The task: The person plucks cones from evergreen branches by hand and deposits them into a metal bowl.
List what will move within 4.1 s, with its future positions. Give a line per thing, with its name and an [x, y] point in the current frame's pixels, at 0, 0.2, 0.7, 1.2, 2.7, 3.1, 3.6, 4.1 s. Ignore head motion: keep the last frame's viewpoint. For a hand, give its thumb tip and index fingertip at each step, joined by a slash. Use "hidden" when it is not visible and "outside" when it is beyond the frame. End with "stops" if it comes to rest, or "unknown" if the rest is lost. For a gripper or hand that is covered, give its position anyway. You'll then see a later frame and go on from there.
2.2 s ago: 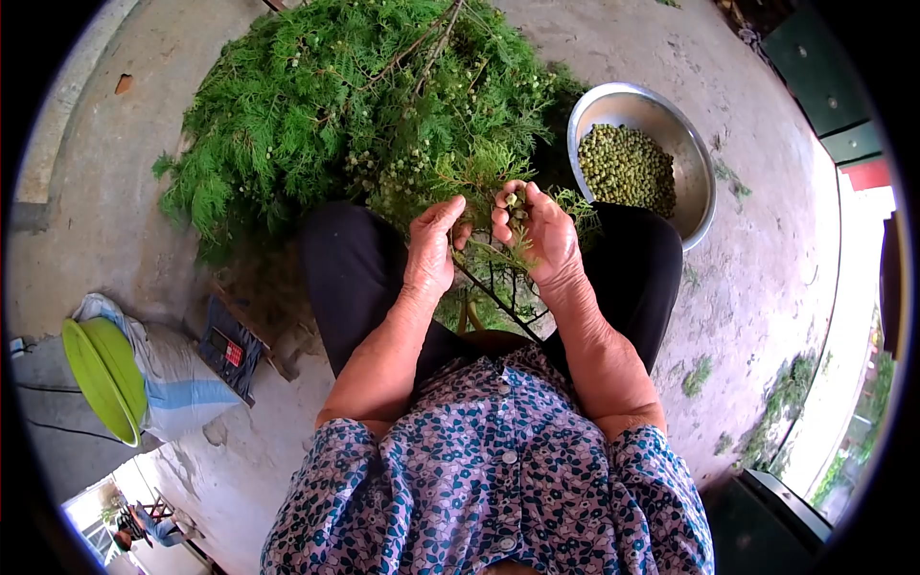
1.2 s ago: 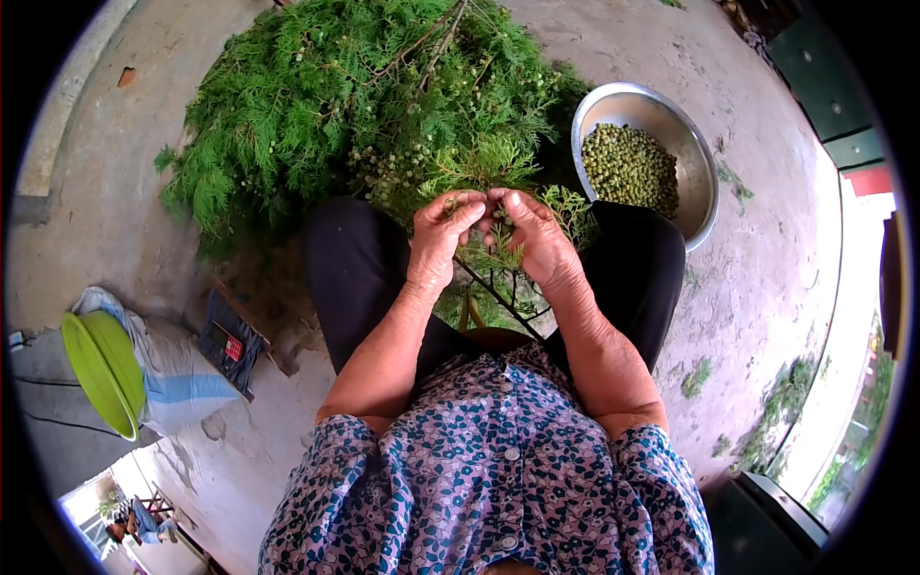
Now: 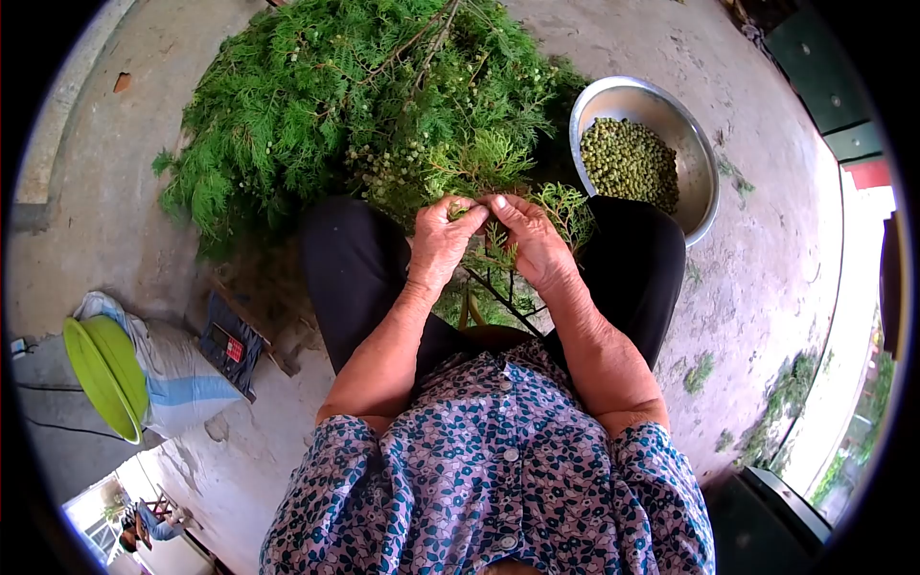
handful of small green cones: hidden hidden hidden [501, 213] hidden [505, 202] [512, 192] [599, 155]
right hand: [504, 192]/[480, 200] [505, 196]/[491, 202] [504, 196]/[488, 200] [515, 187]/[493, 198] [496, 199]/[493, 197] [519, 180]/[499, 179] [577, 159]/[501, 157] [662, 147]/[598, 130]

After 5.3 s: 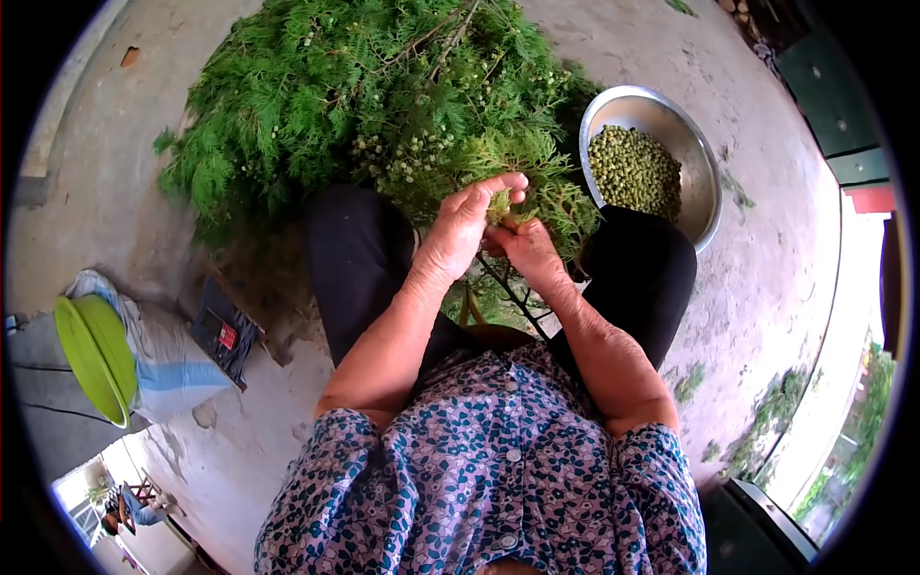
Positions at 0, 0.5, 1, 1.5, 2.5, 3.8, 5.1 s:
evergreen branch with cones: [496, 184] [496, 181] [509, 168] [507, 157] [541, 163] [531, 183] [504, 168]
left hand: [466, 179]/[515, 175] [411, 179]/[412, 173] [443, 194]/[445, 204] [498, 261]/[489, 234] [493, 214]/[492, 190] [549, 203]/[554, 184] [453, 213]/[443, 215]
right hand: [491, 230]/[486, 232] [551, 198]/[537, 224] [609, 189]/[587, 211] [626, 191]/[606, 206] [565, 205]/[560, 182] [561, 198]/[558, 192] [575, 189]/[579, 185]

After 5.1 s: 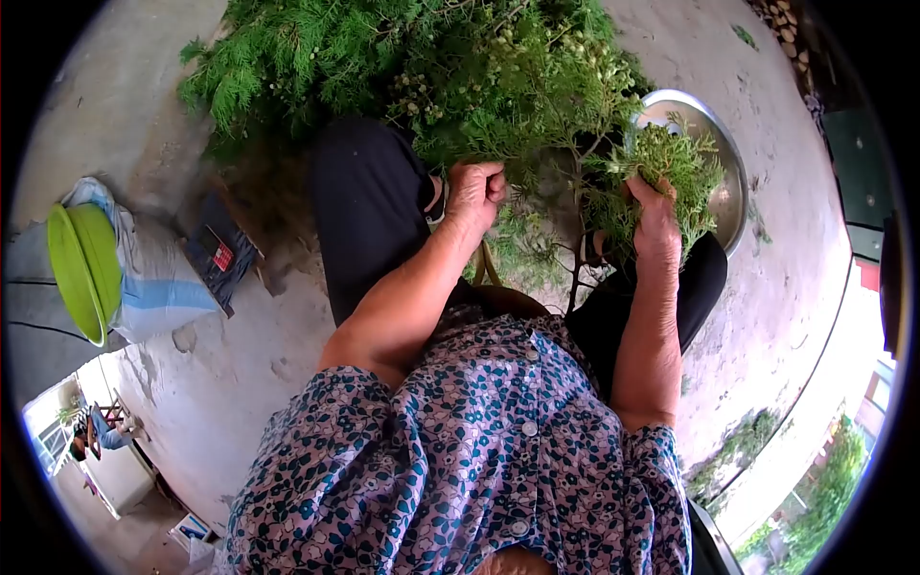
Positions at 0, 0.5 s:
left hand: [499, 165]/[489, 165] [482, 129]/[485, 128]

